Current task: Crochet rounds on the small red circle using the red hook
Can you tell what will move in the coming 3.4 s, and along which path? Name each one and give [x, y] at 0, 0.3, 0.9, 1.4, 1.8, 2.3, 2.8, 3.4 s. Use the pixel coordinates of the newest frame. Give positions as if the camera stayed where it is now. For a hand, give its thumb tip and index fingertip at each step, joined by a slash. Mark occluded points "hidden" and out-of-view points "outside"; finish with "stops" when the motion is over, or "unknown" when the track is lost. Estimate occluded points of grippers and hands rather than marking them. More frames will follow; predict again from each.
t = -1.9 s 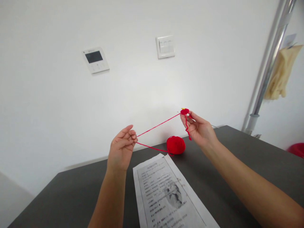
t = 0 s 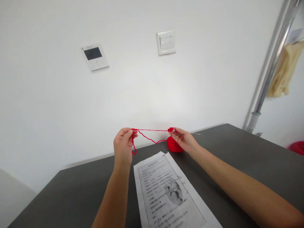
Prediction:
small red crocheted circle with yellow marker: hidden [172, 125] [182, 115] [179, 119] [171, 128] [168, 136] [174, 129] [181, 119]
red-handled crochet hook: hidden [180, 129] [191, 120] [187, 123] [179, 131] [177, 137] [182, 131] [189, 124]
left hand: [133, 130]/[133, 132] [130, 131]/[129, 130] [94, 135]/[95, 137] [132, 136]/[132, 136] [160, 152]/[158, 148] [160, 151]/[158, 147] [145, 133]/[144, 136] [118, 127]/[118, 129]

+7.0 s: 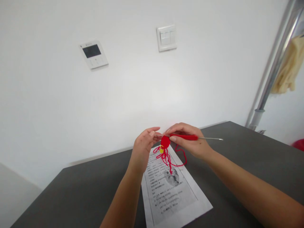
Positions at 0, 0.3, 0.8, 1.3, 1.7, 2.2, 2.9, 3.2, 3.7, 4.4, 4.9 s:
small red crocheted circle with yellow marker: [165, 141] [166, 145] [165, 145] [165, 143] [166, 145] [165, 148] [162, 146] [160, 144] [156, 142] [147, 139] [148, 138]
red-handled crochet hook: [184, 137] [187, 141] [186, 141] [188, 137] [187, 137] [187, 140] [184, 135] [182, 138] [182, 138] [173, 146] [169, 152]
left hand: [154, 131]/[159, 129] [168, 143]/[163, 134] [166, 143]/[160, 134] [166, 141]/[161, 138] [166, 139]/[161, 140] [168, 141]/[164, 143] [163, 140]/[159, 144] [159, 138]/[156, 142] [154, 136]/[153, 141] [144, 136]/[145, 139] [145, 136]/[145, 139]
right hand: [168, 138]/[167, 135] [169, 142]/[165, 138] [167, 141]/[163, 137] [170, 139]/[167, 135] [169, 139]/[166, 137] [170, 141]/[166, 140] [167, 137]/[164, 137] [166, 139]/[163, 138] [166, 139]/[162, 139] [164, 150]/[162, 153] [165, 156]/[162, 158]

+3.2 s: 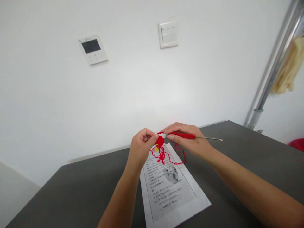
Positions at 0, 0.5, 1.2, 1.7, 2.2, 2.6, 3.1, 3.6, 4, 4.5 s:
small red crocheted circle with yellow marker: [160, 141] [156, 140] [147, 137] stops
red-handled crochet hook: [183, 136] [182, 136] [173, 144] [168, 150] [173, 146] [165, 169] [164, 175] [163, 181] stops
left hand: [159, 136]/[156, 140] [155, 134]/[153, 139] [144, 134]/[145, 137] stops
right hand: [167, 136]/[164, 135] [166, 137]/[162, 137] [164, 148]/[162, 151] [165, 154]/[162, 156] [168, 148]/[170, 147] [163, 171]/[159, 172] [159, 183]/[151, 187] [167, 164]/[166, 159] [171, 157]/[169, 153] [171, 159]/[165, 161]

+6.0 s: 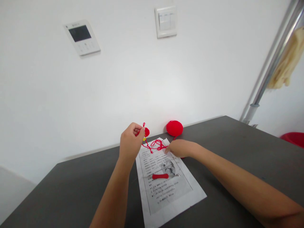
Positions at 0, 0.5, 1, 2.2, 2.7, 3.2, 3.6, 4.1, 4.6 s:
small red crocheted circle with yellow marker: [146, 132] [146, 131] [146, 132] [155, 132] [159, 132] [158, 135] [159, 134] [162, 137] [158, 132]
left hand: [143, 128]/[143, 132] [143, 129]/[143, 132] [143, 129]/[143, 132] [153, 131]/[151, 133] [155, 133]/[153, 134] [157, 133]/[156, 136] [156, 129]/[158, 135] [161, 134]/[159, 139] [156, 130]/[154, 135]
right hand: [169, 159]/[167, 153] [176, 159]/[161, 159] [178, 154]/[165, 155] [159, 138]/[155, 139] [158, 134]/[162, 138] [158, 135]/[160, 139] [160, 132]/[162, 136] [159, 131]/[165, 138] [159, 130]/[165, 138]

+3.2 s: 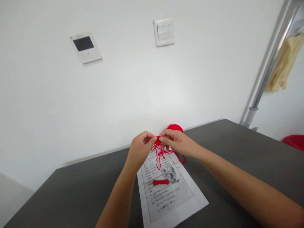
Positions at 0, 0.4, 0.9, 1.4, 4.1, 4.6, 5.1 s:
small red crocheted circle with yellow marker: [158, 140] [159, 139] [162, 142] [158, 137] [149, 134] [150, 135] [154, 137]
left hand: [157, 138]/[157, 141] [156, 134]/[158, 140] [161, 139]/[159, 144] [156, 135]/[154, 140] [150, 132]/[148, 135] [152, 133]/[149, 136] [156, 135]/[152, 139]

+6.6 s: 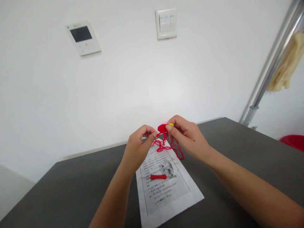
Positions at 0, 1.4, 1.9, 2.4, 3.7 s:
small red crocheted circle with yellow marker: [163, 129] [164, 126] [175, 113] [172, 115] [171, 118]
left hand: [156, 133]/[156, 136] [151, 137]/[154, 126] [157, 151]/[164, 154] [162, 160]/[162, 156] [145, 129]/[147, 123]
right hand: [166, 126]/[168, 133] [166, 123]/[167, 129] [178, 111]/[179, 116] [177, 113]/[178, 117] [175, 114]/[177, 120]

